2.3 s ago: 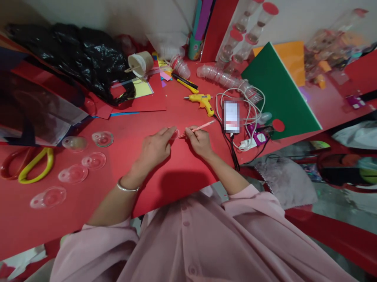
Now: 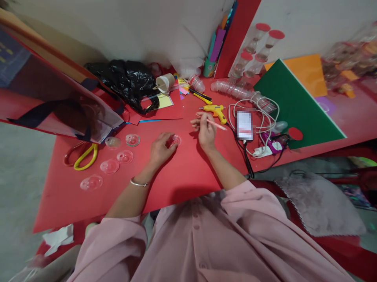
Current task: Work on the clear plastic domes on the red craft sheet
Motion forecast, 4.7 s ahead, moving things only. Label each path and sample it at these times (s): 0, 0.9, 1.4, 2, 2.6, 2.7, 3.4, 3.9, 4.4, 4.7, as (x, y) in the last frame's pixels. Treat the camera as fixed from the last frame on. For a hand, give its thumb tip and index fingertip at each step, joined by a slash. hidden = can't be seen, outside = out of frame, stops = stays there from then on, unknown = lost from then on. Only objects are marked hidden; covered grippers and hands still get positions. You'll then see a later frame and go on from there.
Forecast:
pink pencil: (211, 121) (205, 120) (203, 121) (203, 121) (203, 122) (203, 121) (201, 120) stops
right hand: (204, 115)/(197, 116) (200, 113)/(193, 115) (198, 114)/(191, 116) (198, 114)/(191, 117) (196, 115)/(190, 117) (196, 116)/(189, 119) (195, 114)/(188, 121) stops

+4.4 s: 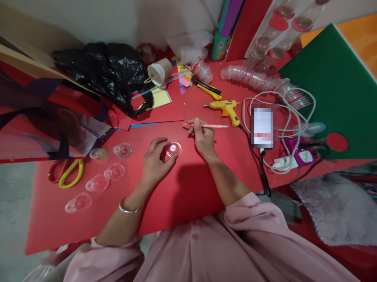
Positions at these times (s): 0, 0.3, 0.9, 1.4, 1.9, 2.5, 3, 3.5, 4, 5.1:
pink pencil: (205, 126) (205, 126) (205, 127) (204, 126) (203, 129) (192, 140) (189, 143) (189, 144) (189, 143) (211, 124)
left hand: (175, 153)/(171, 145) (176, 153)/(171, 145) (176, 153)/(171, 146) (176, 153)/(171, 145) (176, 153)/(171, 146) (176, 153)/(172, 145) (176, 153)/(171, 144) (177, 159)/(175, 147) (174, 158)/(174, 147) (175, 161)/(180, 148)
right hand: (196, 118)/(188, 127) (196, 119)/(188, 128) (194, 121)/(187, 124) (194, 120)/(187, 125) (187, 123)/(185, 127) (173, 141)/(176, 136) (169, 147)/(173, 141) (171, 147)/(173, 140) (171, 147)/(174, 139) (199, 121)/(192, 126)

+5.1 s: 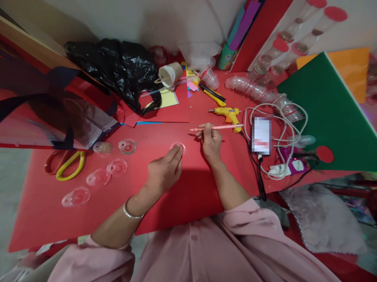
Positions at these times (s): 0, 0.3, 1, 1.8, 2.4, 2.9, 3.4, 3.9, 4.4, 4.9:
pink pencil: (216, 128) (215, 132) (174, 118) (155, 132) (157, 134) (160, 125) (176, 120) (199, 131) (203, 141) (204, 150)
right hand: (206, 124)/(198, 128) (206, 127)/(200, 131) (163, 120)/(169, 133) (146, 140)/(162, 148) (150, 146)/(161, 152) (150, 135)/(162, 142) (166, 126)/(173, 135) (188, 133)/(188, 141) (192, 141)/(190, 146) (192, 151)/(188, 154)

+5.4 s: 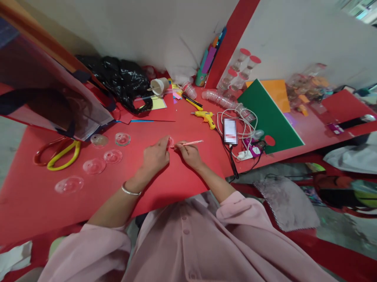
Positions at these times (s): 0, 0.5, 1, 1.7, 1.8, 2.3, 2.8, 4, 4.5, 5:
pink pencil: (187, 144) (182, 152) (174, 154) (187, 146) (189, 144) (192, 144) (191, 144) (192, 152) (191, 159) (175, 136)
red craft sheet: (172, 168) (172, 168) (172, 168) (172, 168) (172, 168) (172, 168) (172, 168) (175, 167) (182, 170) (179, 168)
left hand: (164, 151)/(168, 138) (162, 148)/(167, 135) (161, 148)/(168, 138) (167, 146)/(170, 138) (168, 145)/(170, 138) (171, 146)/(168, 136) (169, 144)/(167, 137) (171, 142)/(168, 136) (166, 146)/(163, 138) (164, 144)/(164, 138)
right hand: (178, 144)/(173, 150) (173, 151)/(168, 151) (166, 153)/(161, 153) (178, 143)/(172, 146) (180, 140)/(174, 145) (184, 139)/(176, 145) (183, 139)/(176, 145) (187, 153)/(188, 149) (184, 159)/(183, 151) (167, 126)/(161, 129)

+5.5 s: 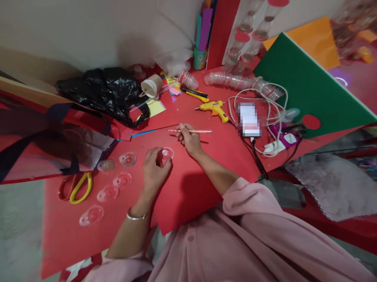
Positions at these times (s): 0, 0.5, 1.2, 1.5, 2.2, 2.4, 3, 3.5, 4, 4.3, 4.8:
left hand: (168, 157)/(165, 150) (168, 158)/(164, 152) (168, 159)/(164, 151) (167, 159)/(162, 150) (167, 159)/(164, 153) (167, 159)/(166, 152) (167, 159)/(167, 152) (169, 160)/(169, 152) (171, 163)/(168, 153) (173, 165)/(168, 153) (173, 167)/(169, 151)
right hand: (181, 123)/(176, 130) (180, 123)/(175, 131) (178, 124)/(174, 132) (179, 124)/(174, 131) (179, 124)/(174, 131) (179, 124)/(174, 131) (178, 124)/(174, 131) (178, 123)/(174, 132) (174, 127)/(174, 130) (175, 127)/(174, 132) (169, 132)/(172, 138)

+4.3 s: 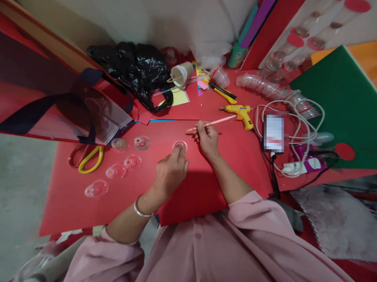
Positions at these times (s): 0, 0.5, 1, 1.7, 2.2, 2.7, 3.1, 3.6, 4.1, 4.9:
pink pencil: (211, 124) (213, 128) (177, 120) (163, 127) (184, 114) (179, 117) (165, 124) (160, 129) (166, 123) (201, 125)
right hand: (199, 121)/(195, 127) (197, 125)/(195, 132) (165, 127)/(173, 134) (155, 139)/(165, 144) (174, 112)/(177, 124) (167, 123)/(173, 131) (157, 136)/(167, 140) (156, 143)/(166, 146) (158, 136)/(167, 140) (189, 129)/(190, 136)

